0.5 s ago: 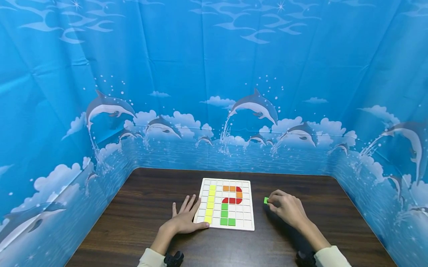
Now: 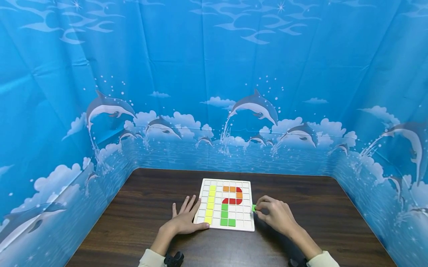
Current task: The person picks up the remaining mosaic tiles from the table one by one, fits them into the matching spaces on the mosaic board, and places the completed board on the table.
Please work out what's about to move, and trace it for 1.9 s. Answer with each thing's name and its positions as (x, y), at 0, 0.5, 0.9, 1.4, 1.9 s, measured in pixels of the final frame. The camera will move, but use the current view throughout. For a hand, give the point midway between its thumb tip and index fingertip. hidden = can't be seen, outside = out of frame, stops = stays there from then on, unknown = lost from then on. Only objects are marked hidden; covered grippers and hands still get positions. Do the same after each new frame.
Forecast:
green square mosaic tile: (254, 208) (244, 221) (242, 222) stops
right hand: (251, 213) (240, 224) (237, 226) stops

